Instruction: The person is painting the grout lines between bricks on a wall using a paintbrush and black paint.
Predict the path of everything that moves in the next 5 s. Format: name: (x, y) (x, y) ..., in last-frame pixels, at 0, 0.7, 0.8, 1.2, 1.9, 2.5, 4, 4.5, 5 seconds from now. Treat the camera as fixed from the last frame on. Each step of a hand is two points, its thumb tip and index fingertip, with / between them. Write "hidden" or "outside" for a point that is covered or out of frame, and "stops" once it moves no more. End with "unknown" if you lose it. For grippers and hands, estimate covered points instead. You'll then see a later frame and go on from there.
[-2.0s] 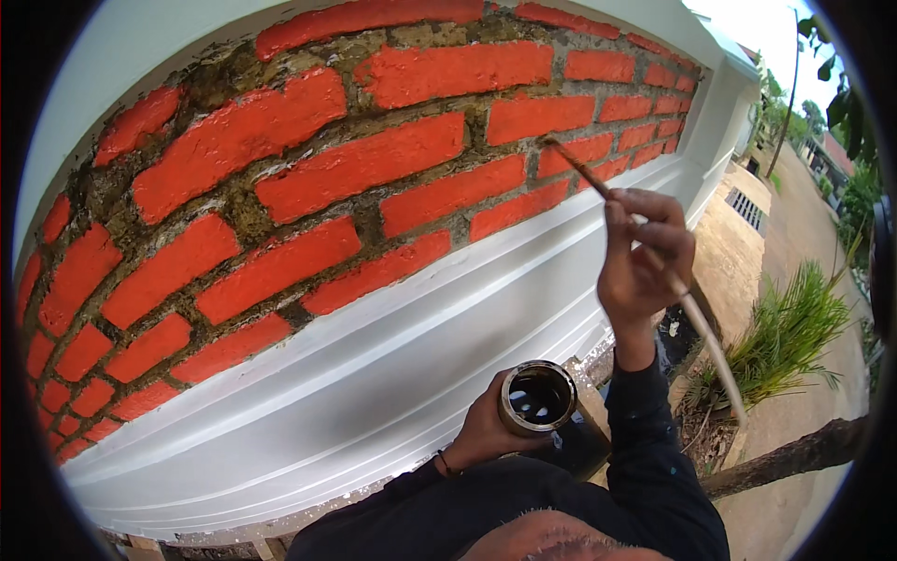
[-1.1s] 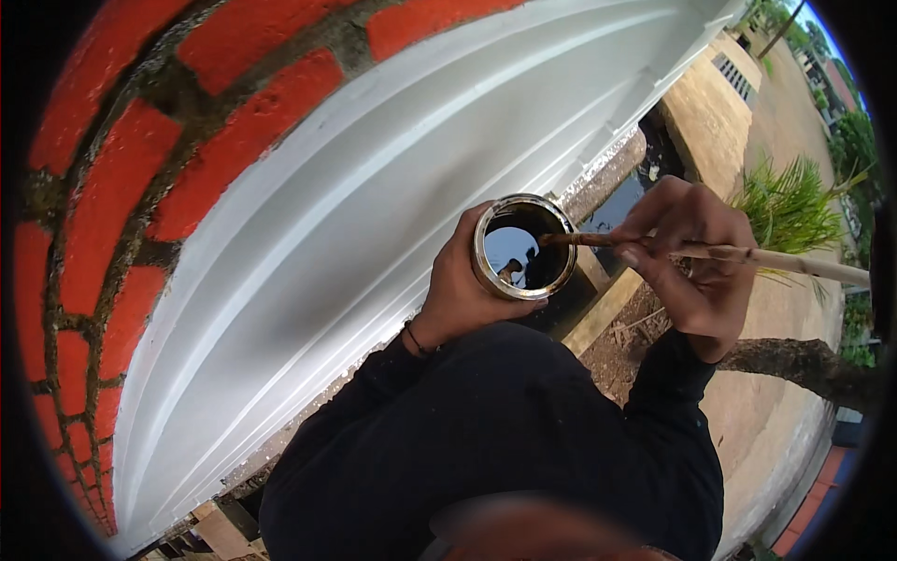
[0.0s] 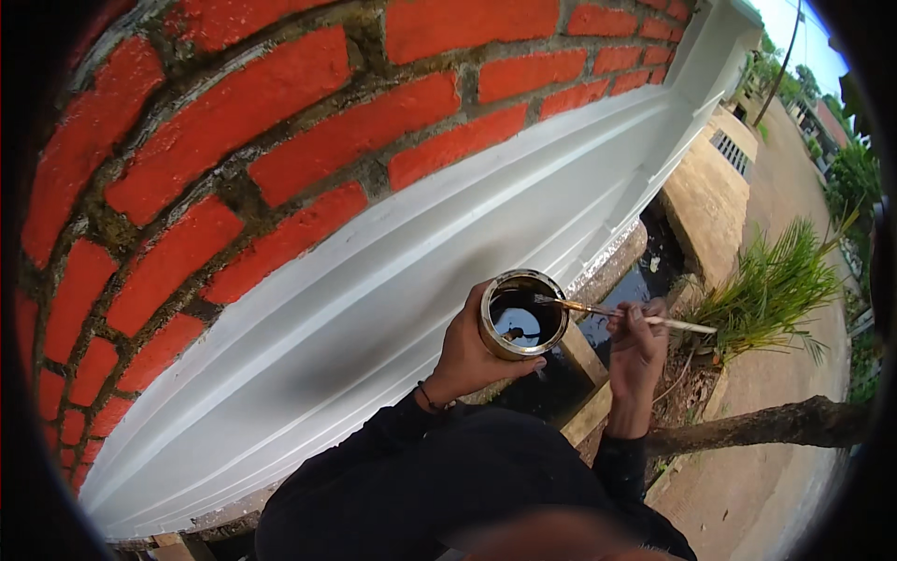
long wooden paintbrush: (625, 314) (676, 187) (678, 192) (619, 232) (689, 181) (672, 196) (620, 253) (640, 215) (652, 238)
open can of black paint: (523, 314) (512, 325) (509, 328) (501, 337) (509, 332) (513, 335) (505, 345) stops
left hand: (542, 363)/(511, 282) (534, 372)/(502, 295) (530, 374)/(497, 298) (523, 381)/(490, 305) (530, 377)/(499, 303) (531, 381)/(503, 303) (522, 391)/(494, 315) stops
right hand: (635, 310)/(646, 312) (659, 163)/(691, 186) (645, 147)/(680, 176) (559, 173)/(619, 197) (648, 134)/(681, 160) (634, 148)/(665, 170) (565, 201)/(609, 229) (572, 150)/(623, 176) (589, 180)/(645, 207)

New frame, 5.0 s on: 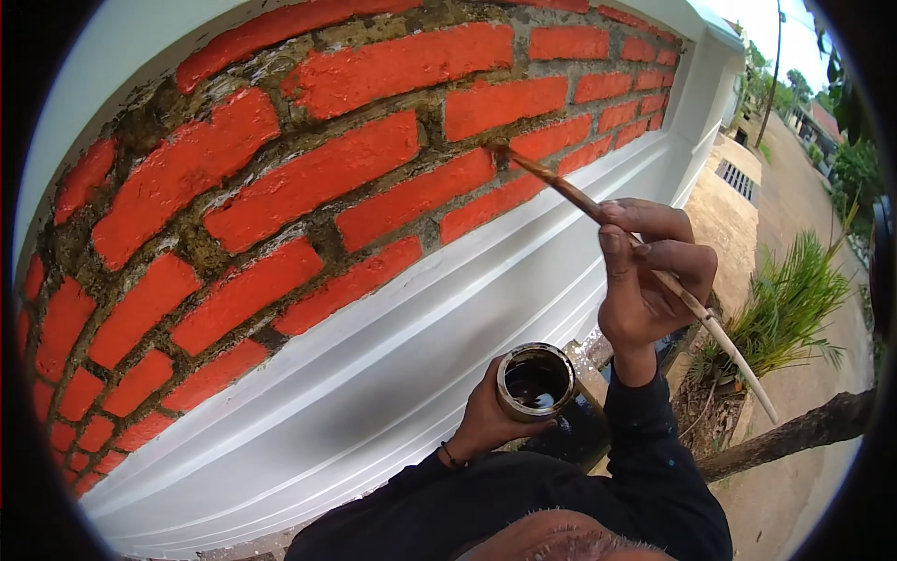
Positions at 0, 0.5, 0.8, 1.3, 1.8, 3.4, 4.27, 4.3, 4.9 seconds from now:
long wooden paintbrush: (650, 266) (681, 223) (678, 210) (693, 197) (688, 180) (697, 164) (691, 210) (695, 200) (704, 153)
right hand: (599, 227)/(642, 243) (635, 179)/(664, 196) (633, 164)/(657, 178) (660, 156)/(683, 172) (648, 145)/(668, 156) (643, 136)/(663, 142) (640, 174)/(668, 188) (650, 163)/(674, 176) (671, 126)/(686, 135)

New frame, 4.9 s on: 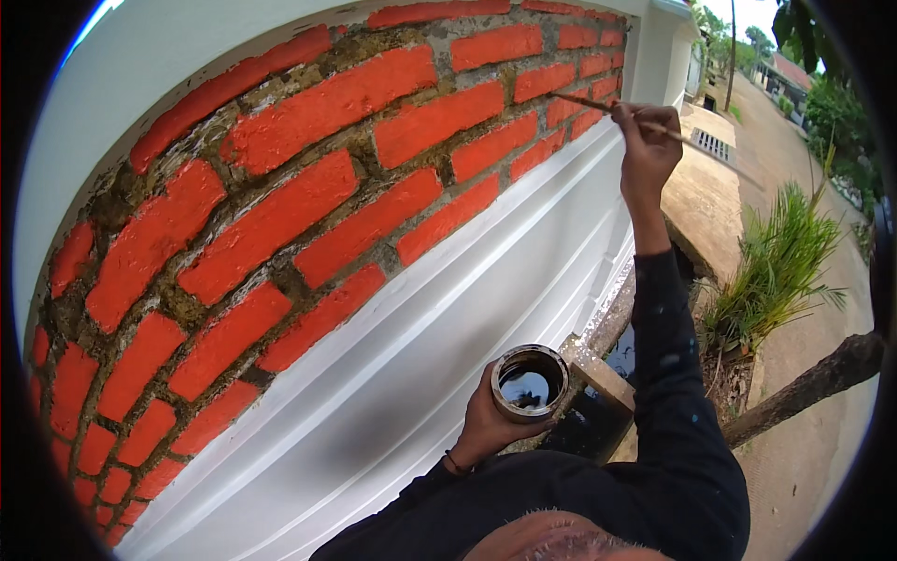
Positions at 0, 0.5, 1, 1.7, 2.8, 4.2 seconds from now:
long wooden paintbrush: (656, 129) (649, 193) (659, 352) (663, 354) (593, 339) (525, 334)
left hand: (554, 423)/(520, 360) (550, 417)/(512, 357) (553, 421)/(513, 354) (553, 425)/(515, 358) (549, 407)/(504, 343) (540, 430)/(494, 371)
right hand: (618, 109)/(635, 115) (603, 166)/(628, 174) (580, 375)/(595, 373) (586, 382)/(605, 376) (607, 340)/(604, 334) (483, 314)/(517, 331)

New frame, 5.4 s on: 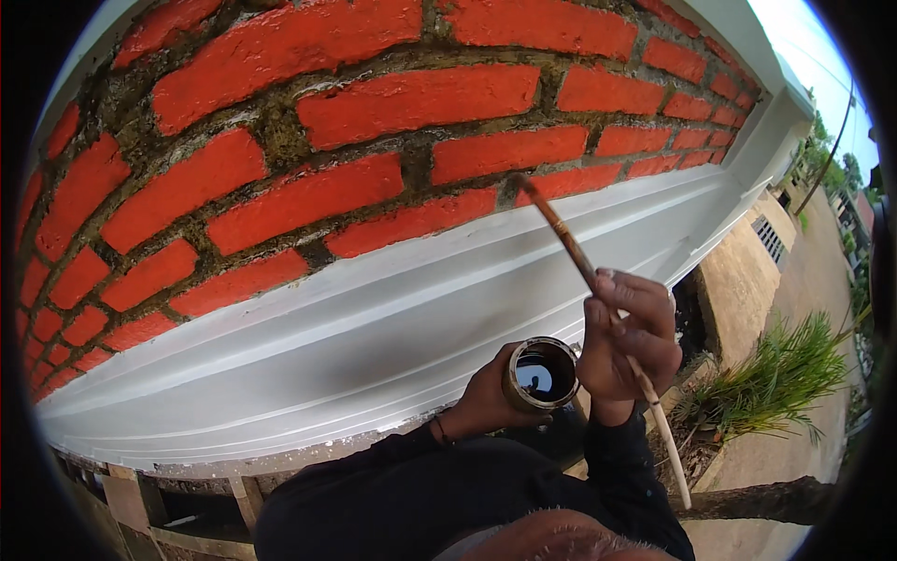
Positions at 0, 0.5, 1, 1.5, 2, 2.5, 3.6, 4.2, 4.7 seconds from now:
long wooden paintbrush: (621, 330) (595, 341) (624, 345) (611, 335) (614, 333) (616, 354) (655, 322) (653, 310) (658, 307)
right hand: (576, 297)/(613, 323) (543, 300)/(582, 328) (574, 301)/(602, 326) (558, 273)/(592, 299) (558, 270)/(593, 296) (558, 290)/(589, 313) (601, 251)/(637, 285) (611, 246)/(630, 271) (615, 243)/(640, 268)

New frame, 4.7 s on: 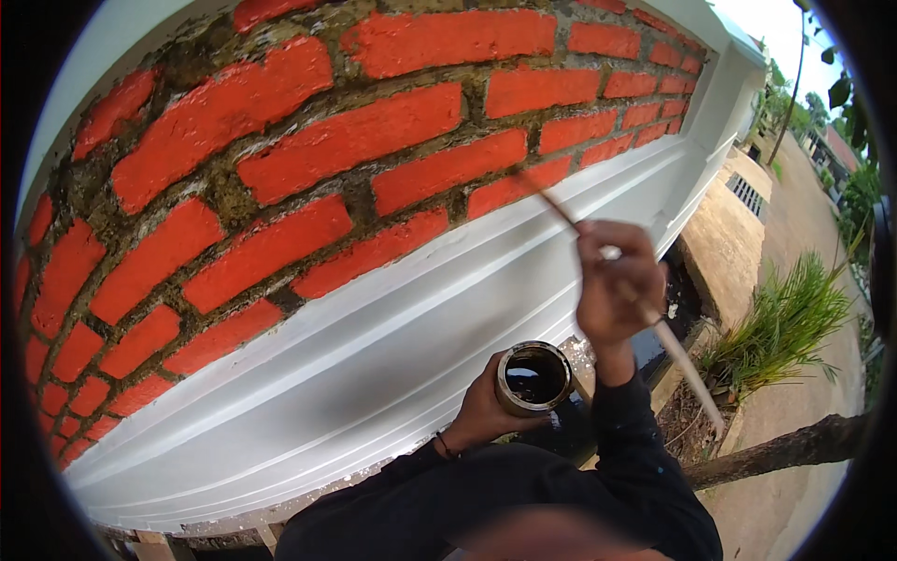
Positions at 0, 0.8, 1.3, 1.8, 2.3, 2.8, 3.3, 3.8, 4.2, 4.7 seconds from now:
long wooden paintbrush: (631, 292) (668, 273) (672, 263) (657, 275) (652, 275) (736, 161) (738, 135) (738, 142) (723, 183) (751, 135)
right hand: (577, 236)/(605, 256) (608, 203)/(635, 225) (618, 224)/(666, 242) (570, 193)/(615, 221) (561, 182)/(610, 211) (674, 101)/(696, 118) (693, 94)/(711, 110) (695, 102)/(716, 116) (650, 113)/(677, 133) (663, 62)/(689, 79)

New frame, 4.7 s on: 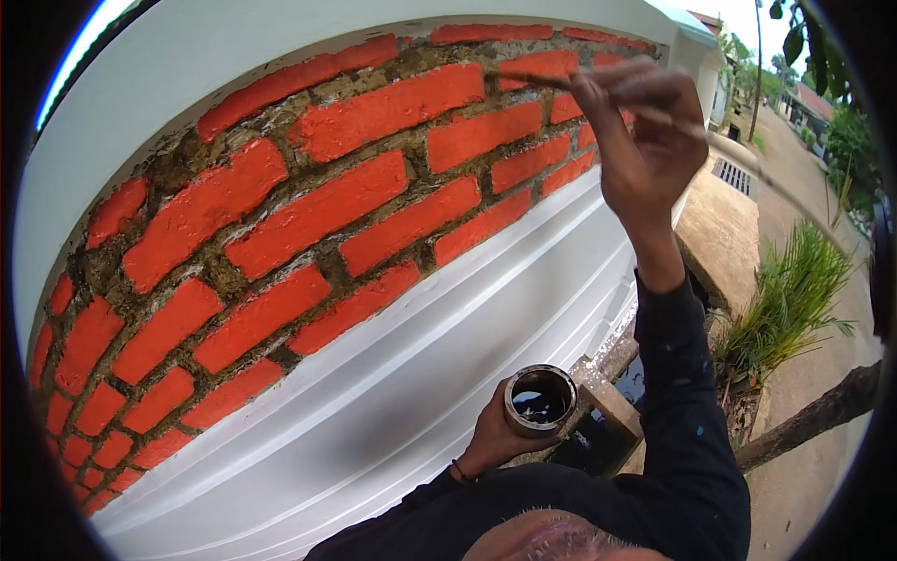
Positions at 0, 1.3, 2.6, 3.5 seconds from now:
long wooden paintbrush: (683, 128) (725, 120) (701, 265) (705, 250)
open can of black paint: (540, 401) (549, 392) (601, 318) (610, 294)
left hand: (557, 437)/(530, 377) (568, 429)/(541, 370) (616, 352)/(587, 294) (638, 321)/(590, 277)
right hand: (581, 81)/(608, 91) (662, 84)/(690, 90) (689, 263)/(712, 262) (682, 257)/(701, 249)

